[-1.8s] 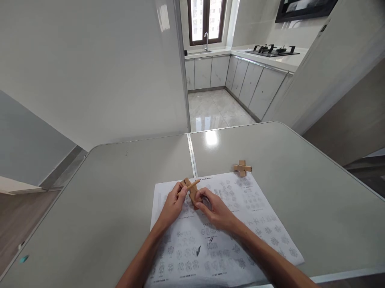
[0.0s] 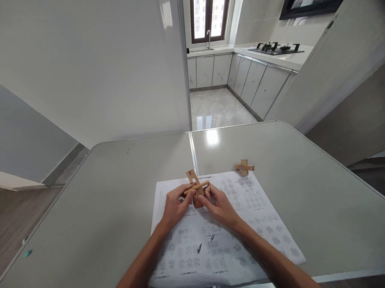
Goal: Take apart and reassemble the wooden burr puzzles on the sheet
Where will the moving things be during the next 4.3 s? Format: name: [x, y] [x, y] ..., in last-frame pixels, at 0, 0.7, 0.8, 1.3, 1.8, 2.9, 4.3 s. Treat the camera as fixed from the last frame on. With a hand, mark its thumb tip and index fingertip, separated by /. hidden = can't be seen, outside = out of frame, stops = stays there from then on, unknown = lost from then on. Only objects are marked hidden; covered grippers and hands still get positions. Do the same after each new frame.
dark wooden slat burr puzzle: [196, 188] [198, 189] [198, 188] [198, 188] [198, 188] [199, 196] [190, 187]
left hand: [194, 190]/[197, 186] [193, 194]/[196, 187] [193, 195]/[196, 187] [192, 193]/[195, 188] [192, 194]/[196, 187] [194, 191]/[200, 188] [186, 181]/[191, 189]
right hand: [200, 196]/[211, 201] [201, 195]/[211, 201] [201, 195]/[211, 201] [200, 196]/[210, 202] [201, 195]/[208, 198] [208, 195]/[205, 196] [208, 186]/[210, 174]

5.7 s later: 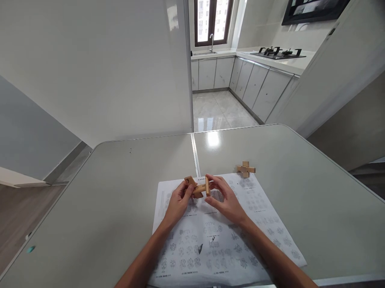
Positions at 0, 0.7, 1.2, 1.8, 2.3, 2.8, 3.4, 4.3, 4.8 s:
dark wooden slat burr puzzle: [197, 188] [201, 192] [200, 194] [201, 195] [198, 193] [200, 183] [232, 169] stops
left hand: [194, 185]/[197, 188] [198, 189]/[200, 187] [188, 183]/[195, 189] [191, 185]/[195, 190] [186, 181]/[193, 187] [184, 179]/[196, 184] [185, 179]/[194, 182] stops
right hand: [205, 196]/[205, 176] [197, 206]/[201, 181] [195, 211]/[199, 182] [197, 211]/[200, 182] [197, 210]/[200, 180] [208, 186]/[206, 194] [228, 172]/[225, 172] [243, 168]/[245, 183] [254, 164]/[257, 166]

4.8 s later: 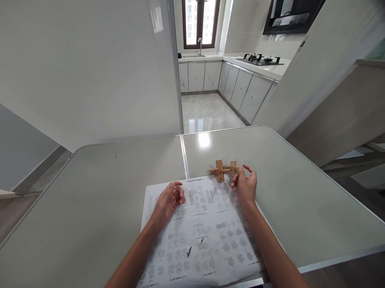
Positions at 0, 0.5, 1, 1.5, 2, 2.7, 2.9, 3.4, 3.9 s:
light wooden block burr puzzle: [233, 168] [239, 165] [191, 195] [186, 188] [190, 193] [191, 193] [191, 193] [186, 188] [183, 188]
left hand: [174, 183]/[182, 187] [176, 184]/[183, 188] [188, 195]/[193, 189] [185, 193]/[183, 181] [191, 202]/[188, 184] [194, 205]/[185, 184] [194, 204]/[184, 184] [187, 194]/[179, 181] [180, 189]/[177, 179]
right hand: [239, 165]/[242, 166] [244, 167]/[243, 165] [198, 197]/[193, 192] [193, 194]/[193, 191] [189, 198]/[194, 199] [191, 195]/[192, 194] [191, 195]/[192, 194] [190, 196]/[190, 189] [188, 199]/[187, 194]

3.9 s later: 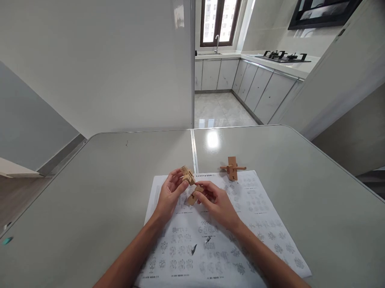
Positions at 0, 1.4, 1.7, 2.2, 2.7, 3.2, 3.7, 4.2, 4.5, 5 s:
light wooden block burr puzzle: [190, 180] [195, 184] [195, 186] [196, 200] [194, 202] [190, 197] [167, 180] [160, 179] stops
left hand: [188, 180]/[185, 170] [193, 184]/[190, 172] [195, 190]/[190, 172] [187, 206]/[196, 181] [198, 224]/[204, 186] [198, 206]/[200, 186] [175, 181]/[166, 173] [186, 186]/[184, 179] [199, 200]/[200, 199] [197, 199]/[199, 200]
right hand: [195, 191]/[194, 187] [203, 184]/[198, 185] [210, 178]/[206, 181] [205, 189]/[214, 199] [202, 190]/[205, 194] [203, 189]/[202, 190] [202, 190]/[202, 191] [202, 187]/[201, 192] [217, 173]/[214, 179] [232, 168]/[227, 168]

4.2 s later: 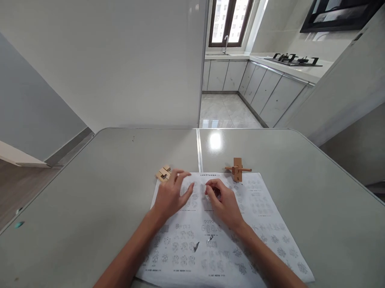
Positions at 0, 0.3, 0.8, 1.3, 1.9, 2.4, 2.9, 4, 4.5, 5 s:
dark wooden slat burr puzzle: [237, 170] [237, 170] [237, 168] [224, 169] [202, 188] [201, 184] [202, 184] [200, 183] [203, 186] [204, 185]
left hand: [191, 183]/[189, 176] [203, 198]/[204, 197] [201, 197]/[203, 198] [199, 184]/[198, 185] [200, 207]/[208, 177] [205, 201]/[204, 173] [208, 205]/[203, 172] [197, 178]/[202, 174] [200, 183]/[206, 179] [199, 183]/[198, 183]
right hand: [207, 186]/[206, 190] [223, 172]/[219, 178] [238, 169]/[232, 168] [222, 175]/[221, 187] [207, 192]/[209, 208] [208, 184]/[209, 197] [210, 184]/[211, 200] [209, 184]/[208, 193] [196, 204]/[203, 176] [197, 200]/[206, 175]

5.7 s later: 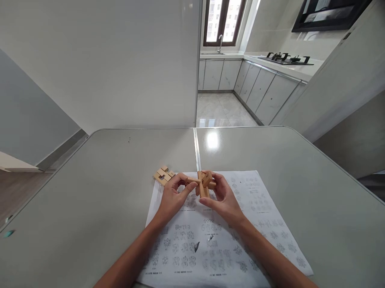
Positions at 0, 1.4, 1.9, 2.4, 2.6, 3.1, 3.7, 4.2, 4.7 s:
dark wooden slat burr puzzle: [203, 183] [196, 180] [196, 180] [204, 188] [204, 190] [202, 188] stops
left hand: [197, 181]/[195, 185] [185, 172]/[187, 177] [187, 174]/[188, 179] [197, 181]/[196, 187] [197, 181]/[194, 187] [190, 178]/[187, 186] [188, 177]/[185, 185] stops
right hand: [199, 199]/[206, 175] [202, 187]/[213, 170] [197, 199]/[202, 176] [198, 198]/[207, 170] [199, 200]/[206, 173] stops

